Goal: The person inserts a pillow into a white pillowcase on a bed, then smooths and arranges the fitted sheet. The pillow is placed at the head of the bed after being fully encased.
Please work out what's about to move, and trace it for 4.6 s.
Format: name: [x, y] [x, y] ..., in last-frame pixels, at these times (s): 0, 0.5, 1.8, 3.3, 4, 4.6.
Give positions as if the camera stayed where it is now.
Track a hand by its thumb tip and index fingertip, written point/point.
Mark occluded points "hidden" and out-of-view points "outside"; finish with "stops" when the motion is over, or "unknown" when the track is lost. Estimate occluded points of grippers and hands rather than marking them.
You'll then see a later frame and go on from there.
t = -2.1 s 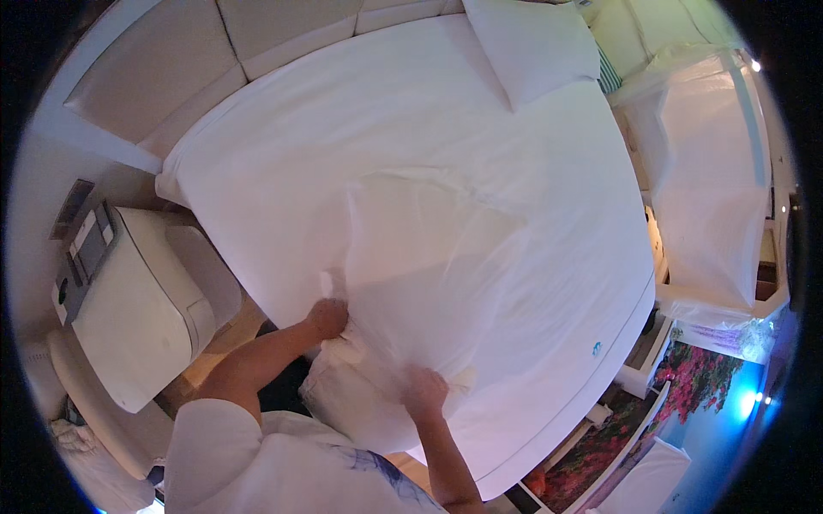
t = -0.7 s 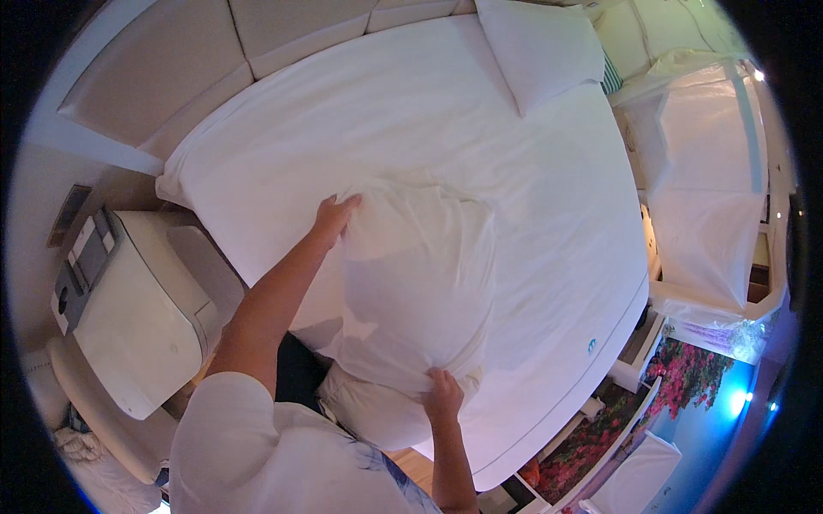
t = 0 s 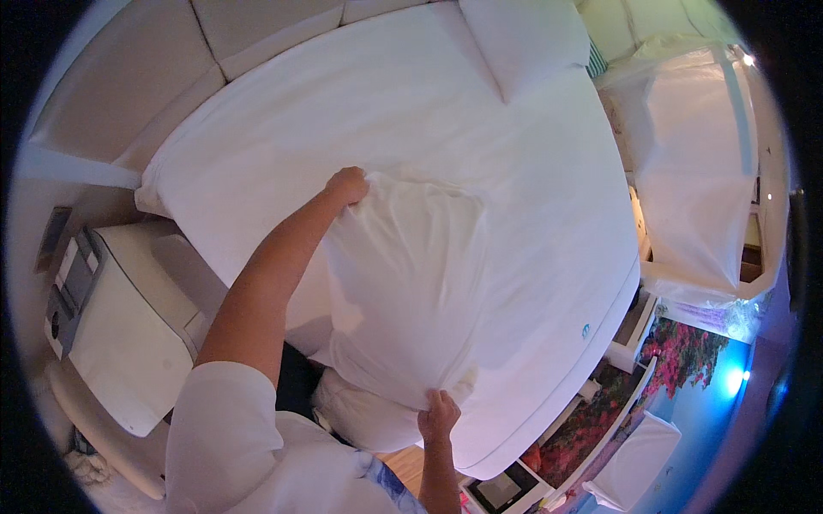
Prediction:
white pillowcase: [403, 283] [397, 269] [354, 246] [368, 243] [395, 252] [418, 281]
off-white pillow insert: [366, 411] [367, 411] [346, 389] [363, 389] [385, 402] [397, 419]
left hand: [370, 188]/[360, 183] [270, 190]/[281, 193] [333, 266]/[329, 265] [346, 300]/[349, 293] [344, 301]/[347, 290] [359, 304]/[347, 304]
right hand: [429, 405]/[428, 395] [421, 413]/[421, 399] [360, 243]/[365, 238] [400, 252]/[402, 247] [479, 282]/[467, 287] [484, 323]/[478, 337]

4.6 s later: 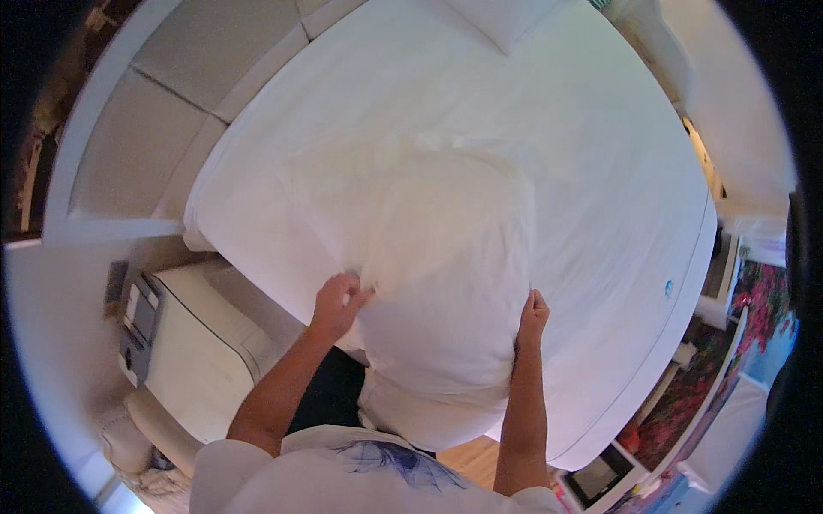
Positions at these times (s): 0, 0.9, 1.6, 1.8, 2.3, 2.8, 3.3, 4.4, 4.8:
white pillowcase: [435, 257] [464, 268] [458, 255] [470, 255] [468, 251] [455, 256] [481, 312] [431, 349] [408, 309]
off-white pillow insert: [431, 411] [445, 417] [464, 414] [468, 414] [475, 412] [508, 402] [516, 406] [513, 407] [494, 405]
left hand: [370, 293]/[358, 295] [395, 320]/[385, 322] [452, 357]/[437, 348] [458, 310]/[445, 297] [499, 349]/[501, 333] [528, 264]/[527, 258] [537, 273]/[542, 257] [452, 319]/[458, 290] [358, 257]/[368, 218]
right hand: [528, 290]/[524, 308] [526, 308]/[518, 322] [506, 317]/[502, 325] [495, 326]/[493, 333] [483, 339]/[485, 345] [449, 360]/[454, 363] [444, 383]/[450, 386] [469, 318]/[464, 312] [470, 320]/[460, 318]

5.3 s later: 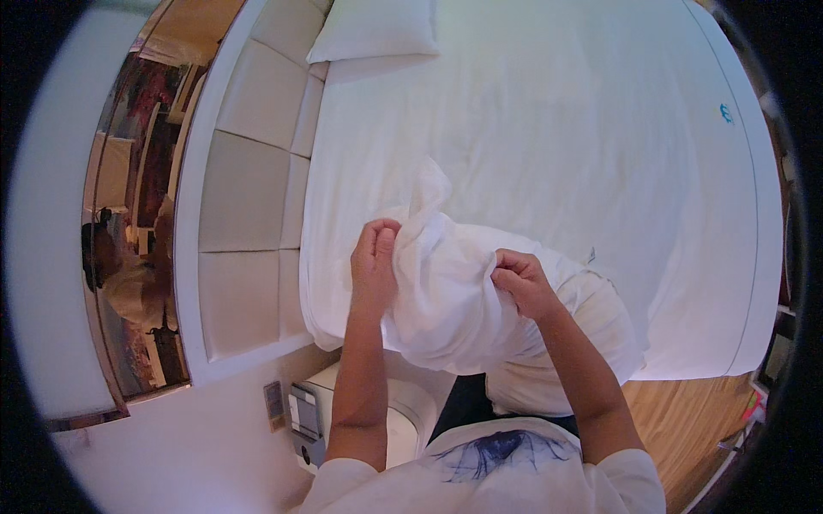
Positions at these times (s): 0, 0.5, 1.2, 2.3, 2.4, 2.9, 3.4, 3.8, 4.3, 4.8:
white pillowcase: [446, 285] [451, 282] [460, 286] [450, 287] [452, 284] [436, 279] [461, 273] [453, 269] [461, 221] [473, 231]
off-white pillow insert: [566, 344] [551, 351] [551, 361] [529, 360] [530, 360] [519, 358] [530, 359] [532, 353] [538, 347] [553, 352]
left hand: [397, 240]/[402, 232] [415, 274]/[406, 251] [414, 286]/[409, 266] [434, 295]/[439, 269] [433, 293]/[437, 268] [458, 295]/[448, 258] [450, 265]/[433, 246] [437, 253]/[420, 233] [498, 285]/[483, 264] [536, 312]/[532, 307]
right hand: [493, 273]/[485, 275] [507, 252]/[499, 251] [541, 256]/[540, 234] [492, 232]/[486, 230] [497, 230]/[492, 228] [476, 241]/[476, 238] [539, 234]/[540, 233] [493, 253]/[492, 240] [550, 261]/[541, 240] [559, 268]/[558, 262]

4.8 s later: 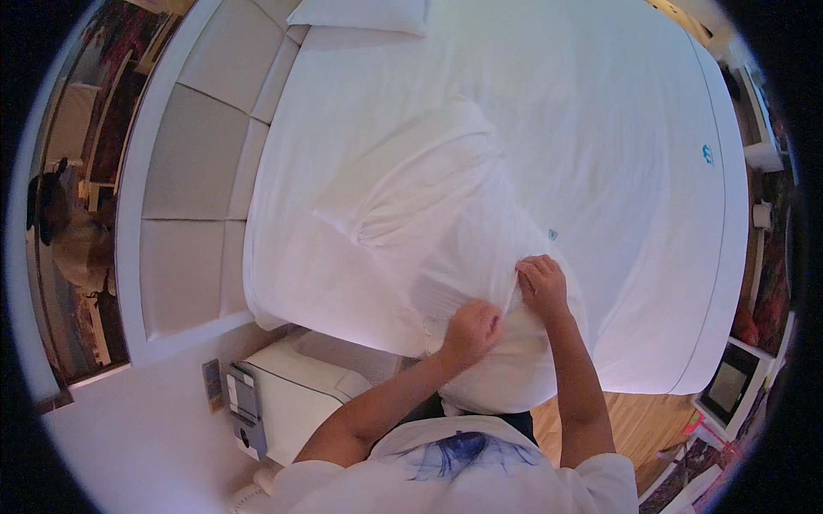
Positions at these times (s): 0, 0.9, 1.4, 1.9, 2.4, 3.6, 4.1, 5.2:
white pillowcase: [437, 225] [431, 218] [438, 213] [447, 215] [434, 213] [437, 211] [436, 211] [386, 212]
off-white pillow insert: [508, 360] [490, 352] [495, 351] [502, 347] [497, 344] [504, 336] [507, 339] [423, 362]
left hand: [494, 318]/[491, 312] [448, 303]/[442, 289] [428, 284]/[424, 279] [445, 281]/[441, 283] [413, 286]/[408, 275] [332, 214]/[343, 219] [339, 206]/[337, 207] [407, 249]/[387, 219]
right hand: [523, 276]/[522, 269] [495, 226]/[489, 213] [546, 250]/[537, 247] [547, 251]/[541, 251] [538, 209]/[523, 191] [650, 303]/[650, 291] [645, 311]/[646, 298] [405, 229]/[393, 223]

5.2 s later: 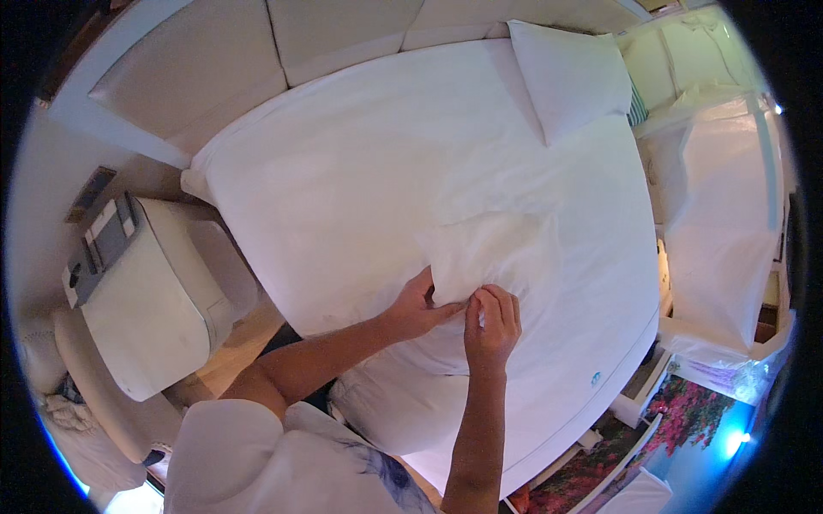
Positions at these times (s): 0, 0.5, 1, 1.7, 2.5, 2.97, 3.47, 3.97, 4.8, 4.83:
white pillowcase: [476, 272] [469, 275] [470, 272] [459, 268] [446, 268] [445, 263] [444, 258] [437, 260] [441, 259] [449, 261]
off-white pillow insert: [405, 401] [405, 394] [404, 385] [404, 373] [395, 369] [394, 367] [391, 364] [391, 360] [390, 379] [394, 378]
left hand: [462, 310]/[462, 271] [454, 305]/[454, 271] [452, 297]/[457, 264] [442, 277]/[449, 258] [427, 279]/[426, 270] [428, 253]/[428, 240] [433, 257]/[433, 249] [432, 237]/[434, 217] [434, 225]/[427, 202] [435, 234]/[428, 208]
right hand: [478, 299]/[483, 291] [481, 299]/[484, 299] [473, 314]/[472, 311] [471, 275]/[470, 271] [471, 264]/[471, 259] [454, 262]/[456, 259] [452, 256]/[454, 253] [449, 247]/[451, 242] [436, 292]/[441, 287] [431, 299]/[437, 294]

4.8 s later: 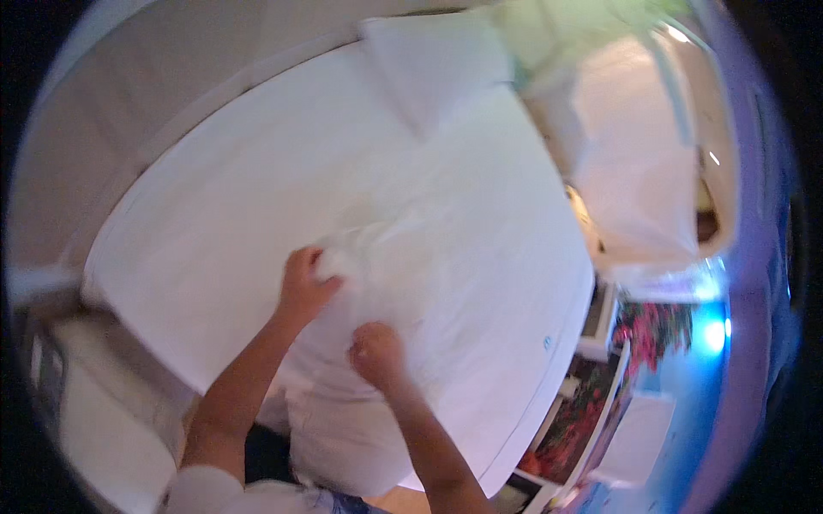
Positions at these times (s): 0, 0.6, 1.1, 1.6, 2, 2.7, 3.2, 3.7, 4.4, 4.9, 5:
white pillowcase: [360, 302] [356, 310] [372, 308] [370, 325] [365, 308] [459, 345] [363, 382] [354, 377] [347, 377] [340, 391] [328, 387]
off-white pillow insert: [350, 437] [370, 440] [377, 434] [391, 444] [378, 435] [453, 471] [401, 447] [381, 443] [373, 419] [353, 425] [345, 420]
left hand: [336, 278]/[322, 253] [264, 240]/[272, 236] [346, 364]/[342, 333] [375, 421]/[369, 413] [333, 389]/[324, 381] [406, 416]/[404, 401] [323, 432]/[313, 413] [326, 421]/[325, 416] [377, 480]/[375, 478] [269, 387]/[256, 374] [276, 385]/[268, 376]
right hand: [355, 346]/[359, 340] [402, 332]/[410, 311] [421, 346]/[421, 335] [428, 362]/[434, 344] [413, 365]/[407, 360] [470, 478]/[484, 476] [354, 480]/[353, 472] [377, 375]/[375, 371] [435, 450]/[430, 452] [358, 396]/[352, 384] [320, 382]/[313, 370]

